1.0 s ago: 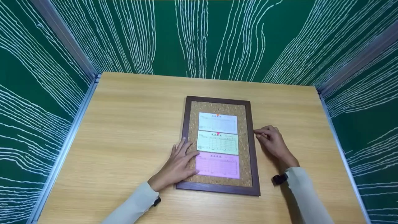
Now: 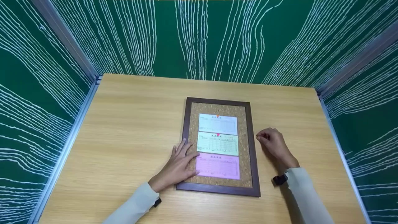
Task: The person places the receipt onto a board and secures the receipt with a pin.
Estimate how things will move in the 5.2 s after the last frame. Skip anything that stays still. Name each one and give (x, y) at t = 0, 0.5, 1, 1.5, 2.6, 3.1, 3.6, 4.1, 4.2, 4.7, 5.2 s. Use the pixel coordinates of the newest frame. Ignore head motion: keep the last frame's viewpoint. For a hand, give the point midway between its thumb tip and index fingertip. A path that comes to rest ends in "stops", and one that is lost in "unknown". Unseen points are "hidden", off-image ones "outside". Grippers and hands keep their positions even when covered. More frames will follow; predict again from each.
small push pin: (257, 136) (255, 140) (260, 137) (253, 139) (233, 149) (225, 157) (221, 158) (217, 155) stops
right hand: (265, 135) (265, 138) (268, 135) (262, 137) (240, 148) (233, 156) (230, 157) (225, 156) stops

